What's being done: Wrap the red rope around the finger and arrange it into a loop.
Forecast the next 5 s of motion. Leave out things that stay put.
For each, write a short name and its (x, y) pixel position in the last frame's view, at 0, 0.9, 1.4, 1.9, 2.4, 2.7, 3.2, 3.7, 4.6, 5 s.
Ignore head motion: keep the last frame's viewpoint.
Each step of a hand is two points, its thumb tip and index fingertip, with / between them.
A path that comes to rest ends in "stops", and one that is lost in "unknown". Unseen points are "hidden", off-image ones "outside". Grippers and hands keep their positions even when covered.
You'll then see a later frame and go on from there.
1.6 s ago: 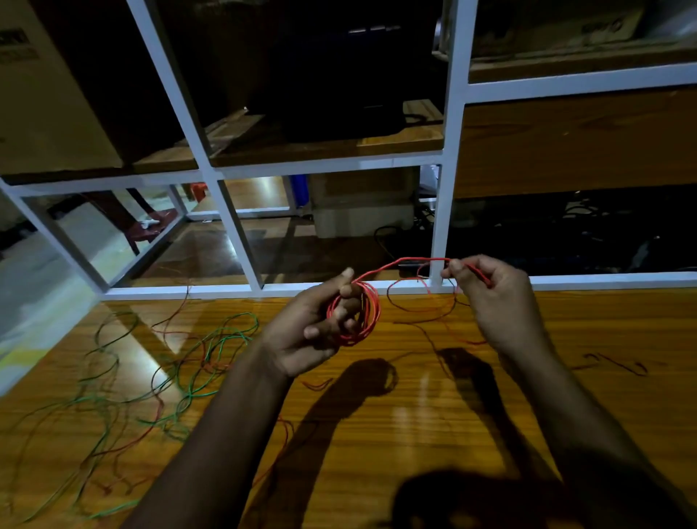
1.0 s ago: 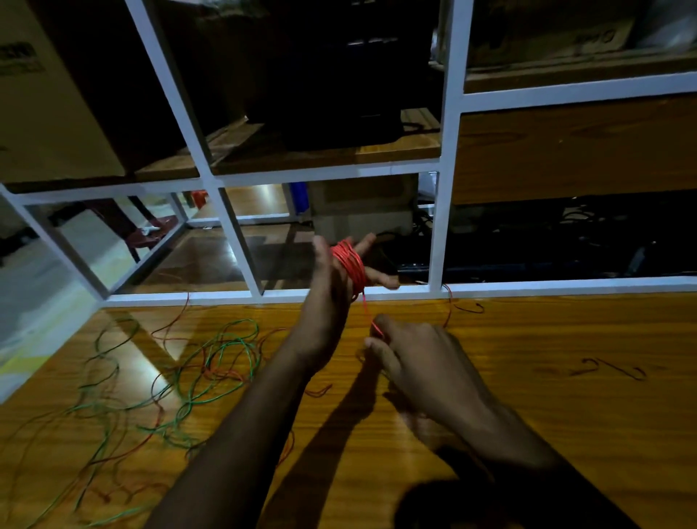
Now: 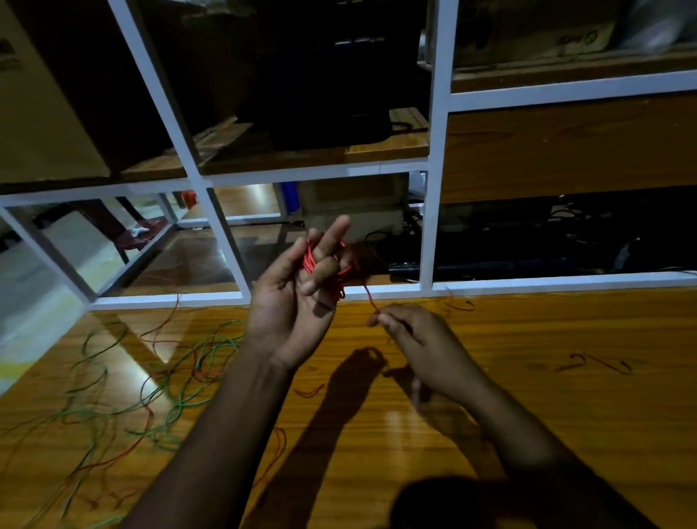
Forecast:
red rope: (322, 263) (363, 316) (337, 282) (364, 322) (338, 290) (318, 288) (360, 323) (334, 308) (347, 313) (360, 309)
left hand: (306, 242)/(323, 237) (336, 267)/(378, 336) (287, 244)/(359, 260) (329, 275)/(383, 340) (265, 253)/(358, 262) (275, 252)/(360, 263) (329, 270)/(394, 345) (271, 261)/(368, 287) (332, 274)/(366, 313) (356, 310)/(347, 331)
right hand: (381, 316)/(368, 323) (386, 304)/(405, 303) (349, 352)/(346, 345) (401, 266)/(398, 270) (355, 346)/(342, 335) (358, 348)/(357, 348) (394, 290)/(401, 301) (372, 354)/(363, 359) (379, 312)/(385, 308) (371, 297)/(376, 297)

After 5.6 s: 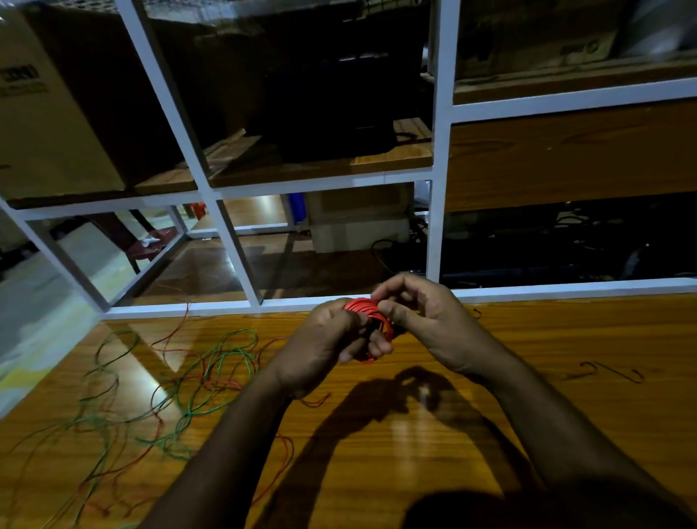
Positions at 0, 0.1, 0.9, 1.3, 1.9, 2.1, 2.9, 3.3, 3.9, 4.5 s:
red rope: (370, 320) (371, 322) (380, 324) (392, 333) (374, 321) (370, 323) (382, 335) (409, 352) (465, 355) (480, 346)
left hand: (365, 317)/(380, 334) (369, 306)/(381, 322) (374, 305)/(382, 315) (393, 323)/(389, 321) (369, 303)/(373, 299) (367, 306)/(369, 302) (374, 324)/(388, 320) (389, 327)/(408, 341) (451, 336)/(471, 347) (468, 324)/(479, 328)
right hand: (381, 302)/(374, 297) (382, 299)/(379, 294) (395, 300)/(391, 296) (401, 288)/(399, 289) (392, 307)/(391, 295) (372, 335)/(391, 298) (394, 330)/(392, 301) (415, 344)/(408, 321) (474, 340)/(469, 327) (483, 329)/(483, 325)

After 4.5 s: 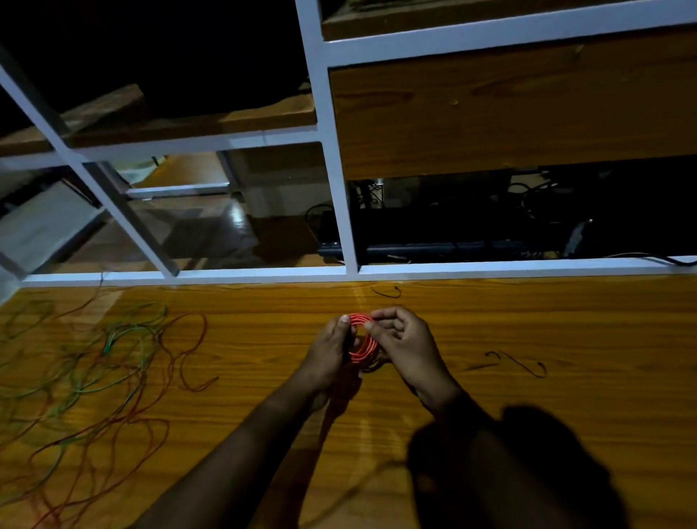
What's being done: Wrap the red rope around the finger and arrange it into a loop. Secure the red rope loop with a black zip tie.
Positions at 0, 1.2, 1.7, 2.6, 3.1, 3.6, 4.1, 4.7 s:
red rope: (360, 337) (299, 346) (282, 364) (256, 367) (265, 367) (267, 374) stops
black zip tie: (388, 292) (340, 334) (285, 382) (266, 383) (279, 384) (282, 379) (280, 390) (281, 385)
left hand: (350, 314)/(364, 317) (278, 335)/(294, 346) (258, 348)/(280, 357) (236, 350)/(253, 360) (241, 351)/(261, 358) (248, 352)/(265, 362) (250, 352)/(269, 353) (252, 355)/(276, 351)
right hand: (367, 319)/(371, 313) (344, 345)/(343, 347) (286, 378)/(288, 389) (267, 385)/(283, 364) (288, 390)/(282, 388) (278, 386)/(292, 365) (286, 389)/(290, 391) (282, 381)/(292, 381)

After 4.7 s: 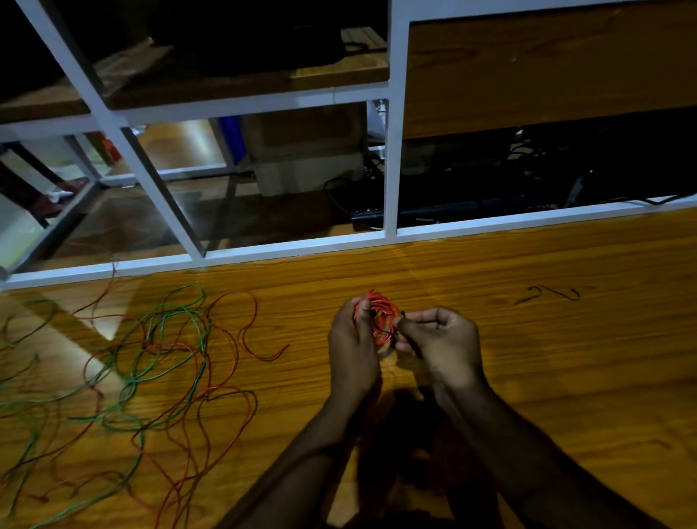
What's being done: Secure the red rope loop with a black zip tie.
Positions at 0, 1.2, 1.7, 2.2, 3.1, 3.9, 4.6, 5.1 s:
red rope: (380, 317) (380, 315) (378, 314) (384, 319) (385, 330) (389, 327) (394, 313) (394, 312)
black zip tie: (394, 324) (379, 299) (373, 289) (385, 303) (392, 304) (393, 298) (402, 280) (402, 274)
left hand: (362, 300)/(375, 298) (366, 298)/(370, 303) (364, 297)/(360, 281) (366, 302)/(376, 293) (379, 302)/(390, 305) (386, 301)/(394, 300) (387, 284)/(393, 280) (391, 280)/(396, 273)
right hand: (395, 320)/(405, 319) (386, 309)/(393, 303) (390, 307)/(393, 300) (396, 301)/(399, 290) (398, 300)/(395, 295) (399, 297)/(395, 287) (404, 285)/(420, 276) (405, 286)/(430, 276)

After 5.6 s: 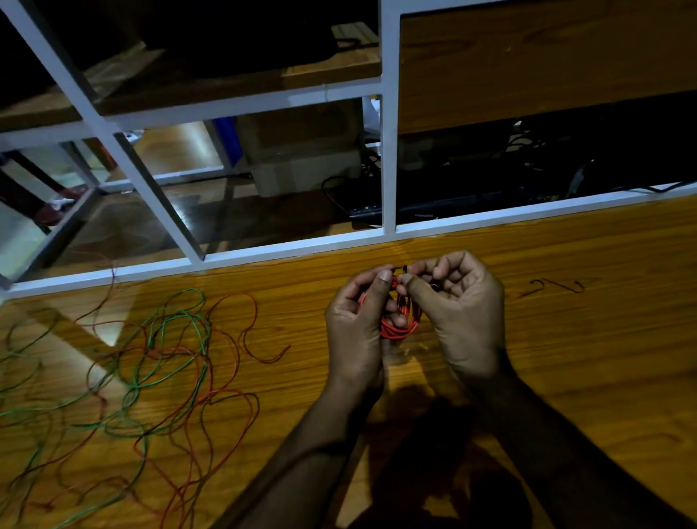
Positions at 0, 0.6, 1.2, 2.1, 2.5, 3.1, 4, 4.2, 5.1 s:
red rope: (394, 311) (394, 311) (395, 312) (395, 314) (395, 317) (394, 319) (397, 308) (400, 311) (403, 325)
black zip tie: (401, 272) (401, 271) (401, 270) (403, 274) (402, 276) (400, 278) (408, 272) (412, 274) (420, 287)
left hand: (388, 277)/(392, 271) (389, 276)/(395, 272) (390, 277)/(396, 272) (390, 280)/(397, 277) (390, 281)/(397, 277) (390, 283)/(398, 278) (372, 272)/(395, 266) (381, 273)/(400, 269) (416, 300)/(417, 293)
right hand: (406, 281)/(431, 276) (409, 277)/(444, 278) (408, 275)/(439, 275) (411, 282)/(445, 280) (407, 282)/(434, 275) (401, 281)/(424, 270) (426, 256)/(424, 253) (425, 252)/(421, 250) (429, 267)/(426, 264)

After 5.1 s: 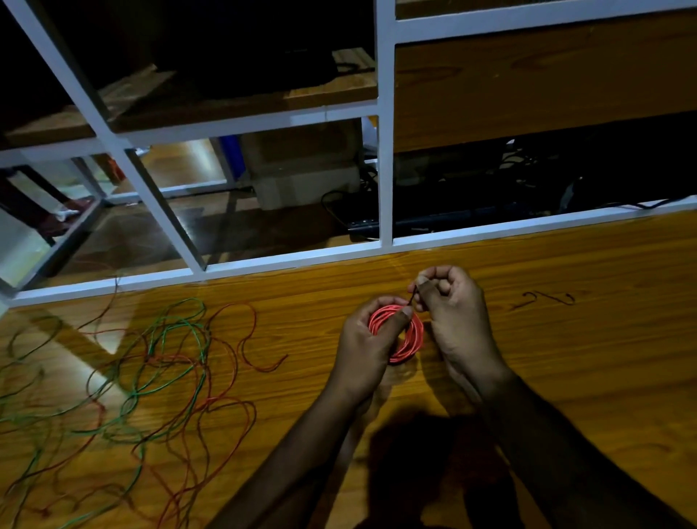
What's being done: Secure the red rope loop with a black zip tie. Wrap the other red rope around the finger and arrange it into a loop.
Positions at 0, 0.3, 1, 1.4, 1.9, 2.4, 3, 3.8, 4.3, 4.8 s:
red rope: (396, 333) (389, 327) (416, 303) (423, 282) (405, 267) (410, 262) stops
black zip tie: (413, 297) (392, 291) (408, 274) (420, 263) (405, 255) stops
red rope: (196, 400) (196, 400) (196, 400) (196, 400) (196, 400) (196, 400) (196, 400) (196, 418) (205, 376) (187, 382)
left hand: (409, 309)/(409, 303) (395, 299)/(397, 296) (417, 278)/(416, 274) (430, 289)/(429, 287) (403, 268)/(401, 270) (400, 259)/(394, 267) (341, 311)/(343, 308) (126, 369)/(139, 363) (165, 327)/(181, 327) (116, 286)/(133, 272)
right hand: (421, 278)/(418, 275) (398, 308)/(396, 300) (424, 310)/(422, 301) (429, 285)/(428, 281) (410, 264)/(412, 263) (413, 258)/(421, 255) (352, 315)/(346, 311) (223, 401)/(227, 397) (188, 302)/(173, 296) (240, 302)/(235, 320)

